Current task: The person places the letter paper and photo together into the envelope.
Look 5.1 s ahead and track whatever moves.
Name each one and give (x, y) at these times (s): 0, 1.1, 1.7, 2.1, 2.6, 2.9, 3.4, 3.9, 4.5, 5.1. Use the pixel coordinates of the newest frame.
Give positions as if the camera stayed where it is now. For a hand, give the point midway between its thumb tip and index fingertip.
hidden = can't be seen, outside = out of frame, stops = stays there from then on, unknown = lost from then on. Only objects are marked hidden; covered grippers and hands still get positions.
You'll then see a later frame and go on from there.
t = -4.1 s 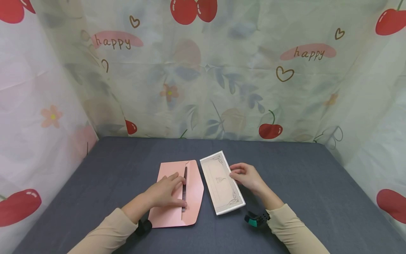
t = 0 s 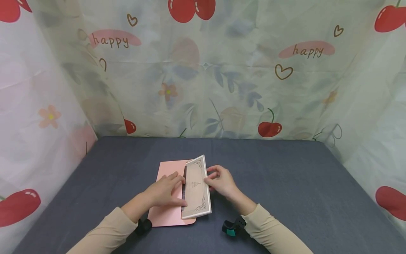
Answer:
right hand: (206, 174) (202, 176) (201, 177) (200, 177) (199, 177) (198, 178) (197, 178) (197, 178) stops

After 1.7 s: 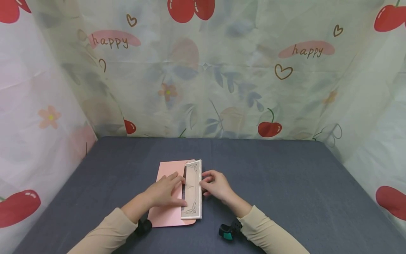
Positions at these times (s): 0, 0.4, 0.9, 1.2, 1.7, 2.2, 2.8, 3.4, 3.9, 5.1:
right hand: (201, 178) (200, 178) (199, 178) (198, 178) (197, 178) (197, 178) (195, 178) (194, 178) (192, 179) (190, 179)

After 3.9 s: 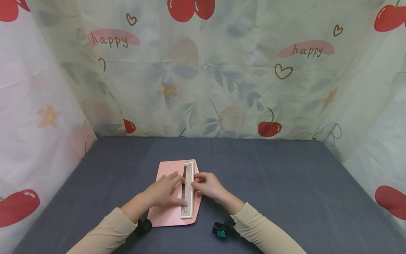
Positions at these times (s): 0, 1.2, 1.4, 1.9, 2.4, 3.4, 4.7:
right hand: (192, 178) (190, 179) (189, 179) (188, 178) (187, 178) (185, 178) (183, 179)

